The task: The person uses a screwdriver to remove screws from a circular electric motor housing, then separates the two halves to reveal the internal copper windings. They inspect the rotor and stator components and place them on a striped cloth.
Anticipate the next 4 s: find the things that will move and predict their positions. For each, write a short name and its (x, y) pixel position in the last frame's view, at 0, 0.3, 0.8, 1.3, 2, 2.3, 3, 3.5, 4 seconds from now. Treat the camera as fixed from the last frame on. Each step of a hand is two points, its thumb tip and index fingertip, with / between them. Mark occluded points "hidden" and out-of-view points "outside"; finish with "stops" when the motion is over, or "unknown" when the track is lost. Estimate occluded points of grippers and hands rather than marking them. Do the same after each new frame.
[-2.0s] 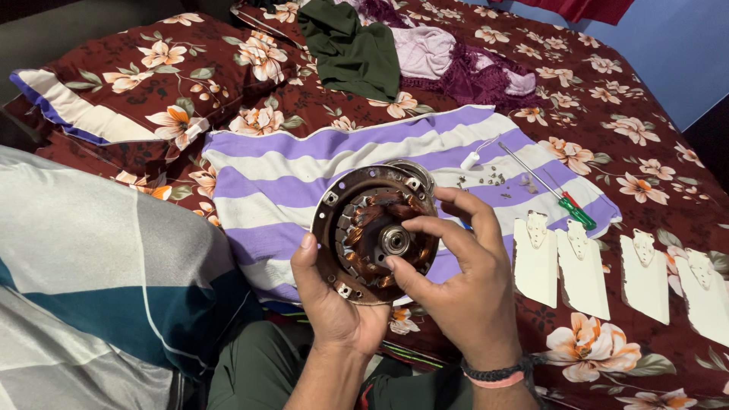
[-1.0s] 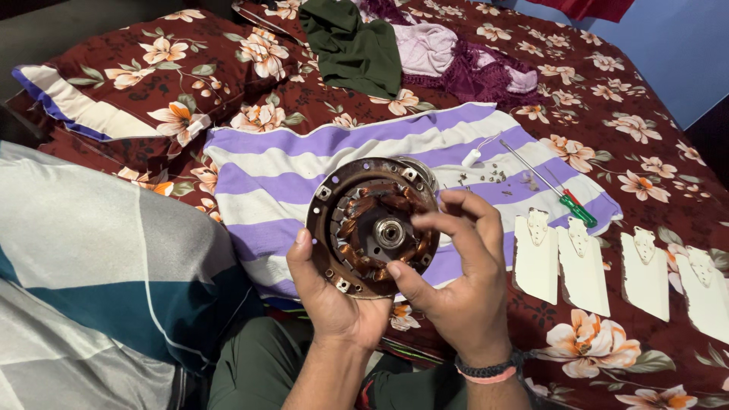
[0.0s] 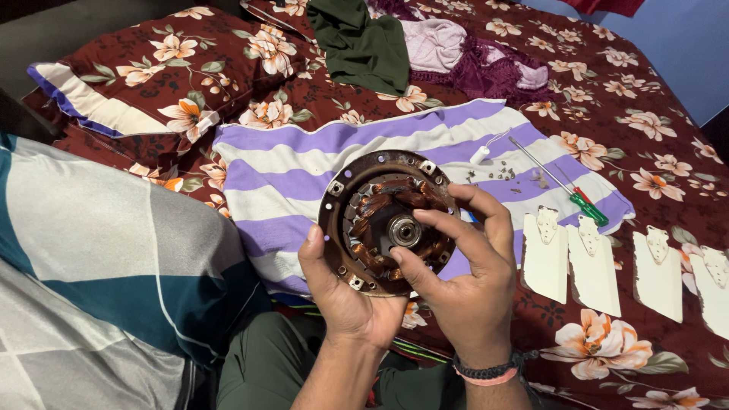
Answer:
left hand: (310, 227)/(364, 194) (309, 227)/(366, 196) (311, 228)/(366, 199) (311, 229)/(366, 198) (311, 228)/(364, 197) (312, 228)/(365, 197) (311, 230)/(363, 199) (305, 233)/(353, 196) (299, 231)/(348, 196)
right hand: (393, 255)/(421, 213) (397, 255)/(429, 221) (402, 255)/(423, 228) (399, 255)/(424, 216) (398, 251)/(427, 220) (400, 255)/(423, 213) (395, 254)/(423, 216) (496, 225)/(468, 205) (483, 230)/(471, 202)

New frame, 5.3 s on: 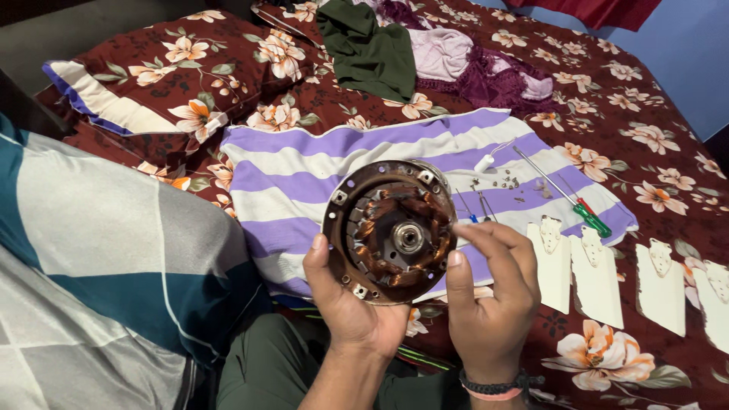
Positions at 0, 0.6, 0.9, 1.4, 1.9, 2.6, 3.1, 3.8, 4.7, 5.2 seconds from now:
round motor housing with copper-wound stator: (390, 232) (388, 232) (382, 229) (380, 232) (380, 231) (384, 230) (399, 235) (405, 237) (387, 224) (376, 225)
left hand: (314, 236)/(367, 202) (315, 235)/(369, 203) (309, 232)/(358, 199) (307, 236)/(356, 202) (305, 236)/(352, 204) (310, 235)/(370, 204) (316, 230)/(383, 202) (325, 233)/(387, 205) (334, 238)/(382, 210) (327, 248)/(366, 211)
right hand: (453, 252)/(460, 227) (444, 250)/(456, 212) (569, 240)/(524, 212) (461, 254)/(467, 217) (432, 261)/(446, 235) (431, 263)/(444, 232) (457, 264)/(458, 227) (486, 250)/(463, 218) (410, 268)/(434, 225) (383, 267)/(397, 250)

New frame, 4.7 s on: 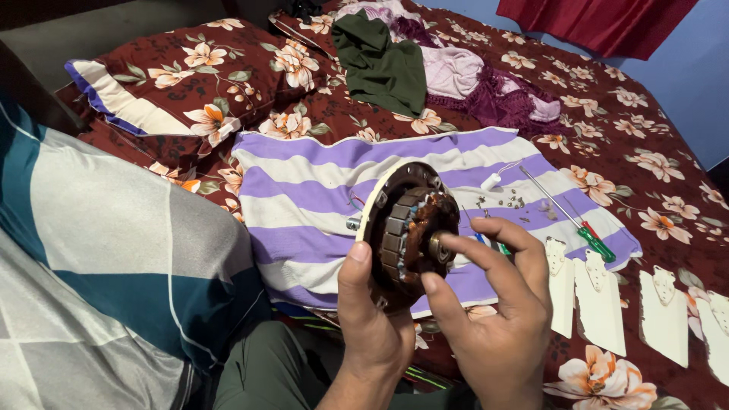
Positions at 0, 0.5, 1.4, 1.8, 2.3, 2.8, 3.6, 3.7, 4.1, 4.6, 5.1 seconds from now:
round motor housing with copper-wound stator: (407, 235) (396, 235) (397, 239) (393, 237) (380, 236) (398, 246) (391, 246) (391, 246) (408, 252) stops
left hand: (355, 245)/(401, 220) (347, 255)/(384, 221) (347, 258)/(386, 225) (342, 255)/(389, 226) (328, 254)/(369, 224) (359, 275)/(396, 225) (342, 269)/(379, 226) (341, 270)/(379, 227) (357, 280)/(399, 232) (348, 276)/(390, 237) (348, 277)/(392, 237)
right hand: (429, 279)/(454, 239) (401, 277)/(416, 261) (421, 268)/(437, 253) (398, 279)/(414, 262) (397, 299)/(411, 276) (439, 227)/(445, 231) (399, 306)/(411, 281) (402, 307)/(414, 278) (431, 269)/(446, 245) (444, 269)/(453, 260) (431, 256)/(447, 236)

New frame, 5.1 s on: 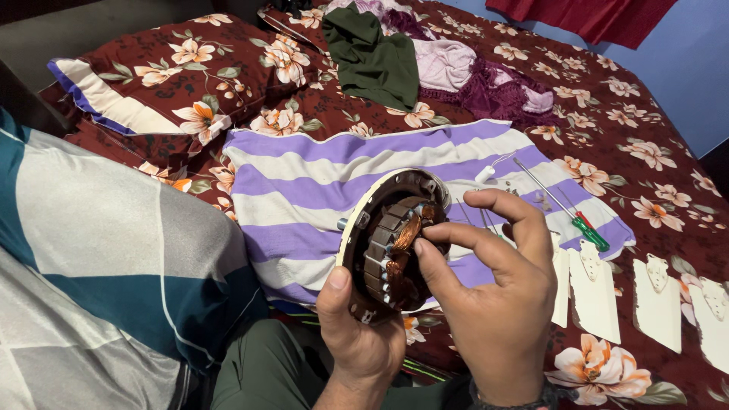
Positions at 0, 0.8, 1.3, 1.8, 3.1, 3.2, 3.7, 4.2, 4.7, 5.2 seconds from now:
round motor housing with copper-wound stator: (394, 245) (396, 247) (395, 250) (395, 251) (382, 247) (383, 247) (395, 251) (391, 251) (388, 252) (374, 249)
left hand: (335, 274)/(381, 233) (345, 285)/(387, 219) (335, 279)/(382, 229) (324, 278)/(383, 229) (317, 268)/(366, 229) (323, 272)/(374, 230) (351, 292)/(376, 219) (331, 290)/(378, 228) (320, 279)/(377, 233) (296, 258)/(349, 220)
right hand: (419, 250)/(434, 230) (436, 258)/(449, 240) (438, 256)/(450, 224) (435, 251)/(446, 231) (441, 238)/(444, 211) (442, 240)/(445, 215) (451, 243)/(448, 212) (450, 247)/(442, 211) (445, 254)/(443, 216) (437, 265)/(439, 240)

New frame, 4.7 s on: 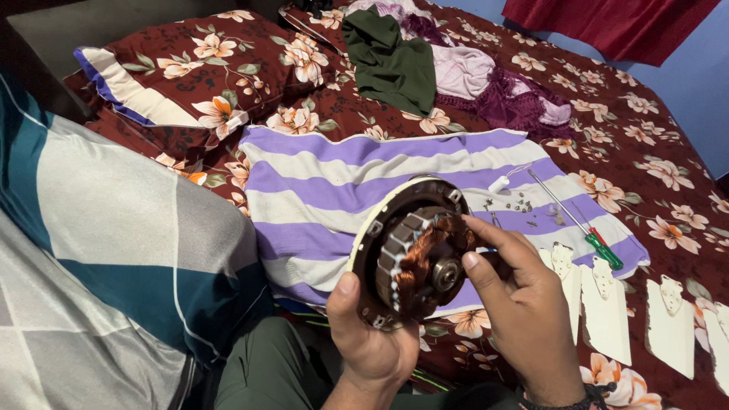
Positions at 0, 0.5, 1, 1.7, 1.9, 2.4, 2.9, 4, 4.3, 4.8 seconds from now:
round motor housing with copper-wound stator: (411, 253) (395, 249) (393, 249) (403, 244) (412, 247) (417, 247) (401, 250) stops
left hand: (345, 276)/(401, 234) (320, 253)/(373, 219) (323, 254)/(374, 220) (352, 247)/(393, 220) (371, 252)/(398, 215) (393, 257)/(408, 209) (335, 250)/(378, 222) (350, 258)/(394, 225) (351, 261)/(395, 227) (346, 261)/(388, 229)
right hand: (467, 259)/(466, 221) (457, 269)/(458, 245) (439, 284)/(442, 245) (413, 299)/(437, 259) (410, 298)/(466, 210) (411, 297)/(453, 210) (405, 306)/(450, 213) (434, 284)/(445, 237) (430, 275)/(454, 246) (431, 282)/(444, 240)

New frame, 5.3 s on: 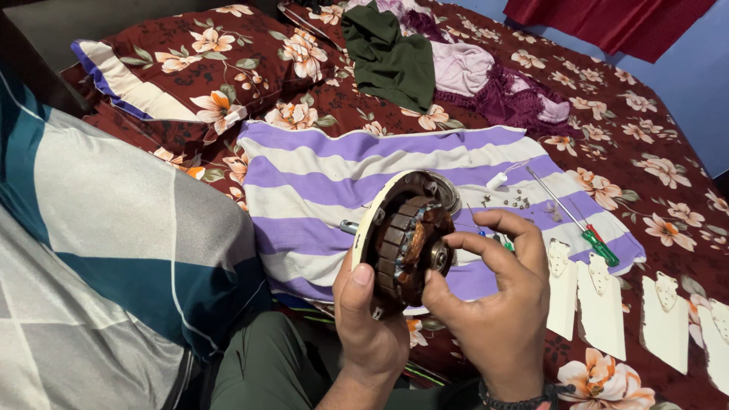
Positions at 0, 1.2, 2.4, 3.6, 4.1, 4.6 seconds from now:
round motor housing with copper-wound stator: (402, 243) (399, 245) (368, 257) (357, 215) (350, 187) (351, 192)
left hand: (360, 268)/(394, 226) (330, 245)/(374, 216) (292, 271)/(337, 229) (314, 202)/(345, 189) (319, 173)/(348, 166) (317, 185)/(344, 176)
right hand: (433, 277)/(451, 243) (442, 281)/(462, 228) (406, 300)/(427, 241) (384, 244)/(393, 216) (365, 211)/(378, 191) (372, 217)/(383, 189)

